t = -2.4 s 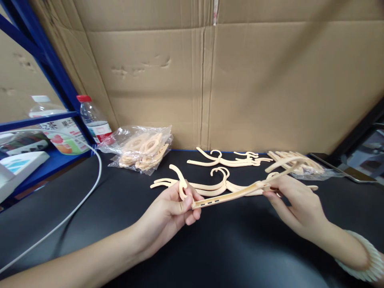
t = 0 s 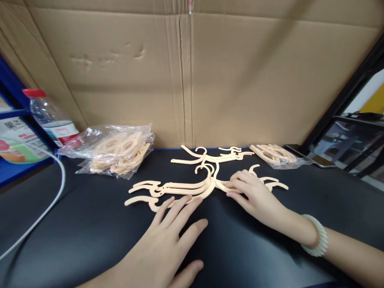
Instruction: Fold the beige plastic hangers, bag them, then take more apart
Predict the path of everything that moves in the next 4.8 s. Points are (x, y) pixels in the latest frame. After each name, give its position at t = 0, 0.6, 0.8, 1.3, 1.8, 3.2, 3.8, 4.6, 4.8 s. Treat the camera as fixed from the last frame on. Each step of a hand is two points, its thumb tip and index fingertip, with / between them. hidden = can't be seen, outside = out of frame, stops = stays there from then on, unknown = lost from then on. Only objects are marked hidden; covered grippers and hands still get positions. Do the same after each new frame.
left hand: (194, 258)/(211, 225) (196, 245)/(199, 199) (195, 246)/(199, 201) (195, 233)/(198, 194) (193, 232)/(198, 198) (190, 228)/(195, 193) (190, 225)/(199, 199) (192, 228)/(202, 203) (194, 236)/(210, 215)
right hand: (229, 191)/(226, 191) (234, 188)/(223, 173) (235, 189)/(224, 176) (236, 186)/(225, 174) (236, 186)/(225, 174) (237, 185)/(226, 175) stops

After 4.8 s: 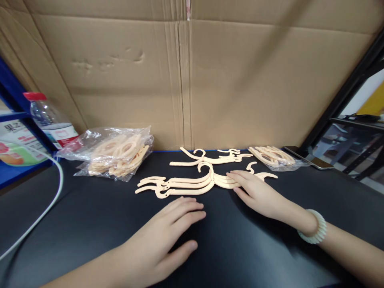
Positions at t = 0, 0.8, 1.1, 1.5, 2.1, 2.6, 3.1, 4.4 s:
left hand: (191, 239)/(208, 217) (190, 250)/(210, 227) (190, 252)/(211, 228) (191, 253)/(210, 228) (190, 253)/(209, 228) (189, 234)/(203, 212) (190, 232)/(204, 214) (187, 236)/(204, 219)
right hand: (237, 186)/(226, 176) (231, 211)/(218, 209) (232, 207)/(221, 208) (232, 207)/(222, 208) (232, 207)/(222, 208) (231, 207)/(222, 208) (232, 208)/(222, 208) (232, 151)/(233, 148)

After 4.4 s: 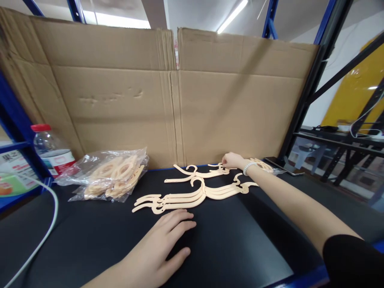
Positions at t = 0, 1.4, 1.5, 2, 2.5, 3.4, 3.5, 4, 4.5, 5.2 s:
beige folding hanger: (194, 176) (194, 176) (194, 176) (196, 177) (206, 150) (214, 141) (215, 155) (223, 189) (228, 190) (229, 193)
small beige hanger end piece: (220, 169) (175, 212) (174, 211) (164, 211) (165, 209) (160, 209) (159, 211) (151, 209) (154, 206) (155, 208)
left hand: (184, 247)/(198, 229) (186, 217)/(183, 225) (183, 213)/(179, 224) (181, 212)/(171, 223) (181, 211)/(181, 215) (179, 210)/(176, 213) (180, 212)/(179, 216) (174, 214)/(168, 220) (171, 212)/(167, 216) (170, 213)/(167, 216)
right hand: (222, 165)/(222, 162) (189, 208)/(192, 212) (199, 183)/(203, 191) (211, 178)/(211, 180) (213, 166)/(215, 165) (222, 156)/(221, 150) (224, 169)/(219, 160) (228, 192)/(227, 192) (231, 192)/(230, 192) (232, 193)/(229, 193)

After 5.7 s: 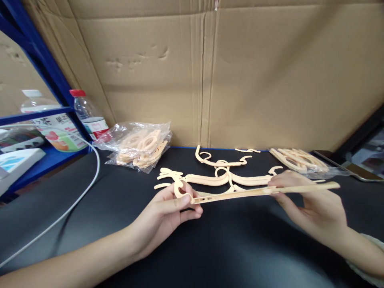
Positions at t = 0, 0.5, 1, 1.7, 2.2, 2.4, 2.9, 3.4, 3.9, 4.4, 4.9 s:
beige folding hanger: (233, 188) (233, 188) (233, 188) (233, 188) (233, 188) (233, 188) (233, 188) (237, 180) (236, 174) (236, 173) (233, 172)
beige folding hanger: (230, 178) (230, 178) (230, 178) (230, 178) (230, 178) (230, 178) (230, 178) (230, 178) (234, 168) stops
beige folding hanger: (229, 174) (229, 174) (229, 174) (229, 174) (229, 174) (229, 174) (229, 174) (229, 174) (234, 164) stops
beige folding hanger: (270, 190) (264, 198) (255, 194) (253, 172) (237, 180) (236, 186) (237, 191) (237, 185) (236, 178) stops
small beige hanger end piece: (178, 190) (177, 195) (174, 194) (168, 191) (173, 203) (171, 213) (172, 193) (178, 184) (182, 175) stops
left hand: (195, 196)/(191, 198) (194, 203)/(187, 208) (191, 212)/(182, 207) (194, 195)/(191, 195) (215, 272)/(247, 277) (217, 272)/(244, 255) (208, 243)/(222, 222) (208, 238)/(218, 200) (211, 223)/(216, 191) (209, 225)/(215, 193) (205, 225)/(214, 194)
right hand: (273, 189)/(271, 191) (271, 196)/(267, 198) (269, 199)/(266, 201) (266, 190)/(264, 186) (256, 194)/(252, 194) (254, 196)/(251, 201) (251, 197)/(243, 178) (245, 191)/(243, 171) (244, 183)/(242, 165) (254, 182)/(250, 160) (257, 177)/(252, 166)

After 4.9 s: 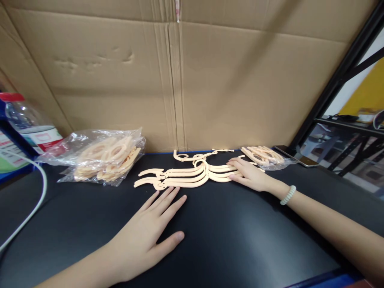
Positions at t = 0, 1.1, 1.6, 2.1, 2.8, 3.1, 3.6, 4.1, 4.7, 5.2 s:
beige folding hanger: (196, 158) (196, 158) (196, 158) (196, 158) (196, 158) (196, 158) (196, 158) (197, 160) (189, 154) (217, 153)
small beige hanger end piece: (223, 150) (223, 150) (223, 150) (223, 150) (224, 148) (220, 146) (176, 192) (174, 189) (171, 191) (134, 179)
left hand: (180, 234)/(188, 199) (177, 234)/(187, 200) (176, 192)/(177, 170) (179, 204)/(198, 192) (186, 214)/(202, 213) (189, 215)/(204, 213) (192, 195)/(189, 201) (190, 194)/(186, 198) (192, 199)/(186, 200) (159, 188)/(155, 188)
right hand: (229, 176)/(225, 166) (221, 183)/(217, 170) (222, 182)/(218, 169) (231, 157)/(227, 154) (225, 149)/(225, 147) (225, 150)/(223, 151) (186, 198)/(188, 197) (209, 157)/(201, 153) (214, 147)/(213, 151) (241, 159)/(235, 159)

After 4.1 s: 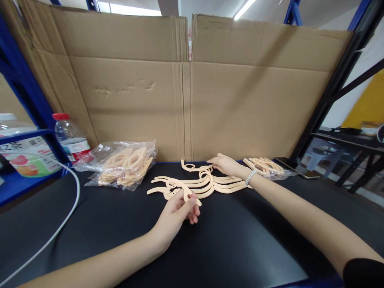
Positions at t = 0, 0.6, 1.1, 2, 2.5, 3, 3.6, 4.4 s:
beige folding hanger: (203, 169) (197, 163) (222, 162) (223, 178) (223, 178) (221, 177) (221, 178) (217, 180)
small beige hanger end piece: (186, 192) (183, 195) (157, 183) (163, 184) (167, 188) stops
left hand: (200, 196)/(196, 201) (202, 201)/(196, 202) (176, 190)/(172, 190) (176, 191)/(172, 191) (177, 192)/(173, 197) (177, 194)/(173, 199) (177, 193)/(176, 196) (179, 192)/(173, 202)
right hand: (215, 166)/(207, 163) (219, 157)/(218, 161) (243, 169)/(238, 169) (241, 174)/(239, 176) (241, 175)/(238, 176) (240, 175)/(237, 176) (241, 175)/(237, 177) (240, 178)/(235, 179)

